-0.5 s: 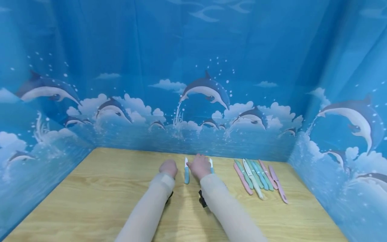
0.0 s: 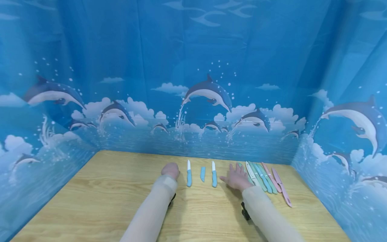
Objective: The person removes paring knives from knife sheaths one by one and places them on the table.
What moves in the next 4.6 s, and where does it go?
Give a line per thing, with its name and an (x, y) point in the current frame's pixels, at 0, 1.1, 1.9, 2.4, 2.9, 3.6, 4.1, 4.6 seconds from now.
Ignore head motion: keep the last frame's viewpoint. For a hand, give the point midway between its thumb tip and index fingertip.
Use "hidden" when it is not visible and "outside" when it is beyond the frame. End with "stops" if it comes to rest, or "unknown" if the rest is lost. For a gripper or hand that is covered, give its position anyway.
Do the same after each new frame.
pink-handled paring knife: hidden (245, 179) (245, 182) (247, 179) (236, 179) (218, 180) (212, 189) (207, 193)
pink knife sheath: hidden (241, 172) (239, 173) (240, 171) (227, 172) (206, 173) (202, 185) (200, 191)
left hand: (176, 172) (177, 172) (178, 173) (180, 173) (178, 158) (195, 167) (202, 182) (202, 188)
right hand: (226, 170) (243, 186) (247, 190) (249, 185) unknown

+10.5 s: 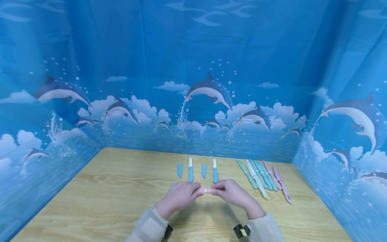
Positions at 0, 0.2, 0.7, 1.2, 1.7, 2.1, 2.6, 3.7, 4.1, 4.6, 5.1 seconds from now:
pink-handled paring knife: (209, 191) (210, 190) (210, 191) (210, 190) (210, 189) (211, 190) (211, 189) (213, 188) (214, 187) (214, 188) (218, 185)
pink knife sheath: (201, 190) (201, 190) (201, 190) (200, 190) (200, 189) (200, 189) (199, 189) (198, 188) (198, 187) (197, 187) (190, 183)
left hand: (200, 194) (201, 194) (200, 194) (199, 193) (200, 193) (199, 193) (199, 193) (198, 191) (198, 191) (197, 190) (189, 187)
right hand: (208, 193) (208, 193) (209, 192) (210, 192) (211, 192) (211, 191) (212, 191) (215, 190) (215, 190) (215, 189) (220, 187)

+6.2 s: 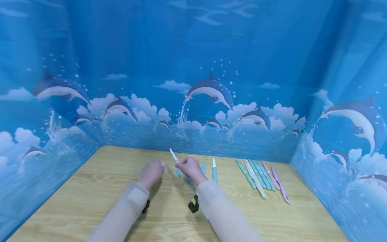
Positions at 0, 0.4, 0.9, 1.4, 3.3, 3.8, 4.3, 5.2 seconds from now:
pink-handled paring knife: (178, 161) (168, 159) (169, 163) (168, 162) (169, 168) stops
left hand: (161, 168) (155, 166) (153, 170) (155, 170) (159, 168) (159, 168) (160, 168) (159, 161)
right hand: (177, 167) (166, 166) (165, 173) (167, 174) (235, 165) (246, 173) (248, 179) (248, 174)

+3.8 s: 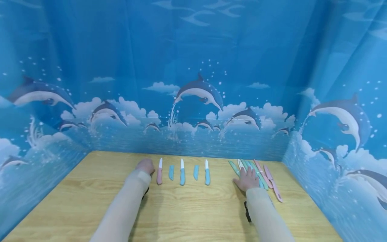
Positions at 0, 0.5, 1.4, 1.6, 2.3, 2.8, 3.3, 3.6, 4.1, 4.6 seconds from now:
green-handled paring knife: (238, 173) (237, 177) (237, 173) (235, 169) (208, 179) (200, 194) (200, 197) stops
green knife sheath: (233, 166) (230, 169) (232, 166) (229, 161) (196, 173) (188, 192) (192, 197) (191, 200) stops
left hand: (150, 172) (151, 172) (150, 165) (149, 153) (181, 166) (193, 186) (195, 196) (193, 203) (188, 204) (188, 206)
right hand: (239, 174) (241, 180) (240, 174) (239, 167) (209, 184) (196, 196) (196, 200) (196, 202) stops

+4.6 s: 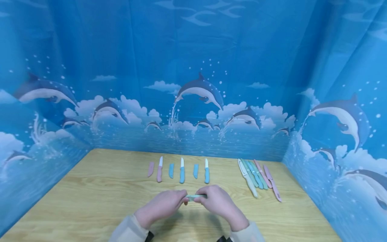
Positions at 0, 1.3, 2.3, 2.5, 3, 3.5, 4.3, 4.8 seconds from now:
right hand: (193, 200) (194, 199) (197, 199) (198, 198) (198, 198) stops

